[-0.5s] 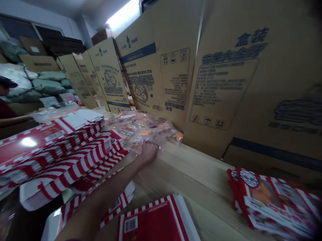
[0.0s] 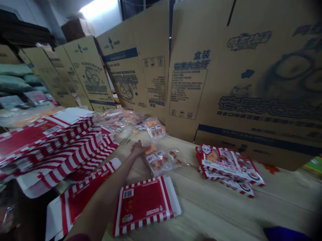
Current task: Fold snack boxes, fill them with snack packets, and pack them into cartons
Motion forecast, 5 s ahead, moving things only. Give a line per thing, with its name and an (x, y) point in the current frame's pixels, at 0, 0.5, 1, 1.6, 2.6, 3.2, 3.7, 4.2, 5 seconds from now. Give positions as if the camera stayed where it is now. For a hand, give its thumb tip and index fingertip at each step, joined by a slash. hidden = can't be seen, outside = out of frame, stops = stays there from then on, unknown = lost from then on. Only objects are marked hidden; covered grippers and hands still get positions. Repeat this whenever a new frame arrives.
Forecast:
red and white striped snack box: (145, 203) (145, 203) (148, 197) (153, 203) (157, 224) (161, 226) outside outside outside
clear snack packet: (157, 161) hidden hidden outside outside hidden hidden hidden hidden

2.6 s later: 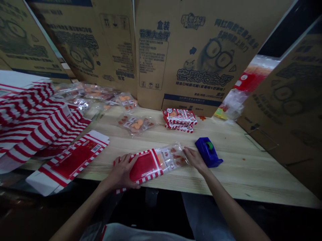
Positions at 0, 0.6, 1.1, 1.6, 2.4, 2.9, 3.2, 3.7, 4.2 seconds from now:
red and white striped snack box: (141, 168) (144, 165) (157, 212) (157, 219) (156, 225) (159, 221) stops
left hand: (137, 186)/(139, 156) (146, 183)/(135, 155) (150, 188)/(147, 169) (154, 185)/(148, 186) (151, 186)/(152, 188) (152, 183)/(151, 189) (152, 185)/(153, 189) (153, 184)/(153, 191) (151, 186)/(152, 193)
right hand: (182, 148)/(178, 150) (165, 168)/(173, 168) (173, 188)/(175, 173) (172, 184)/(175, 178) (170, 187)/(171, 188) (172, 184)/(174, 188) (172, 184)/(176, 190) (174, 184)/(177, 191) (173, 189)/(174, 192)

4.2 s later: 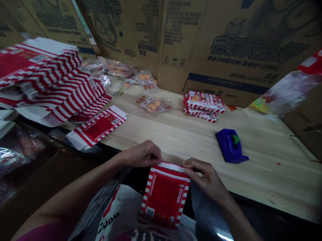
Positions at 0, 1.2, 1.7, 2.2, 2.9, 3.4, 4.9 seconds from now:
red and white striped snack box: (165, 195) (171, 187) (172, 186) (175, 198) (173, 205) (180, 198) (209, 99)
red and white striped snack box: (99, 127) (99, 127) (99, 127) (99, 127) (99, 127) (99, 127) (96, 120)
left hand: (161, 163)/(162, 169) (170, 164)/(165, 162) (168, 163)/(163, 160) (173, 166)/(169, 165) (179, 173)/(176, 176) (175, 187)/(176, 172) (109, 127)/(100, 110)
right hand: (184, 171)/(184, 174) (248, 152)/(246, 155) (251, 160)/(248, 163) (244, 165)/(245, 169) (182, 179)/(186, 174) (191, 176)/(187, 178) (215, 109)/(221, 104)

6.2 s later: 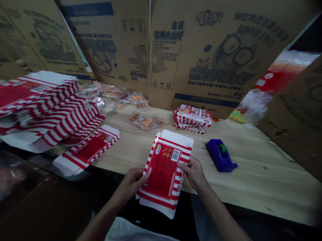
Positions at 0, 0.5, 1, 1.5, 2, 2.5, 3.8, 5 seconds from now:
red and white striped snack box: (165, 171) (161, 194) (163, 204) (161, 208) (162, 211) (162, 209) (163, 190) (152, 207)
left hand: (153, 176)/(152, 183) (153, 171)/(152, 156) (155, 181)/(156, 172) (153, 176)/(152, 165) (154, 181)/(156, 178) (153, 179)/(153, 184) (164, 163)/(160, 161) (166, 176)/(168, 175)
right hand: (175, 165)/(174, 159) (175, 188)/(171, 175) (179, 179)/(172, 176) (176, 184)/(175, 176) (175, 186)/(175, 181) (177, 185)/(176, 188) (239, 172)/(239, 176) (174, 182)/(165, 181)

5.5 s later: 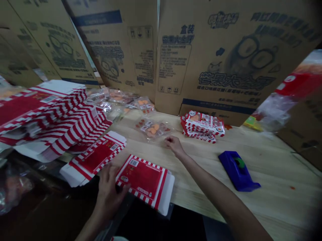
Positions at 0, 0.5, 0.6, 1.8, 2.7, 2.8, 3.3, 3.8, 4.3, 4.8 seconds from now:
red and white striped snack box: (144, 181) (144, 182) (141, 183) (142, 181) (149, 182) (149, 181) (174, 227) (173, 236) (172, 235) (172, 239)
clear snack packet: (153, 129) (155, 128) (157, 130) (190, 193) hidden hidden hidden hidden hidden hidden
left hand: (128, 182)/(123, 167) (145, 210)/(157, 169) (143, 212)/(154, 169) (149, 199)/(154, 166) (158, 202)/(159, 169) (159, 197)/(156, 166) (170, 205)/(161, 173) (165, 219)/(161, 185) (166, 213)/(164, 188) (165, 201)/(162, 204)
right hand: (163, 141)/(165, 139) (137, 132)/(141, 126) (145, 135)/(147, 132) (182, 176)/(170, 170) (174, 193)/(177, 177) (178, 193)/(183, 181) (197, 199)/(202, 193) (192, 210)/(193, 193) (191, 209)/(190, 193) (192, 207)/(188, 212)

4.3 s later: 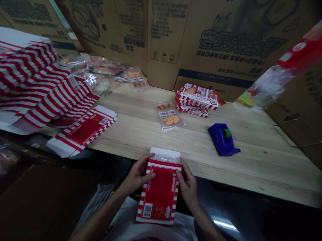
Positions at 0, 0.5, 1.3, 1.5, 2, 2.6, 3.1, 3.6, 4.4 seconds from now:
red and white striped snack box: (160, 189) (160, 191) (159, 196) (160, 197) (162, 195) (165, 196) (169, 193) (168, 191) (173, 200)
left hand: (154, 174)/(154, 155) (154, 165)/(152, 168) (154, 165)/(154, 171) (154, 166)/(155, 168) (156, 166)/(155, 169) (163, 167)/(163, 167) (169, 165)/(165, 164) (167, 164)/(162, 161) (177, 171)/(172, 169)
right hand: (177, 171)/(178, 159) (179, 168)/(175, 172) (174, 172)/(173, 171) (174, 171)/(172, 167) (178, 167)/(178, 173) (183, 173)/(180, 171) (238, 145)/(236, 148) (243, 153)/(241, 156) (177, 174)/(186, 173)

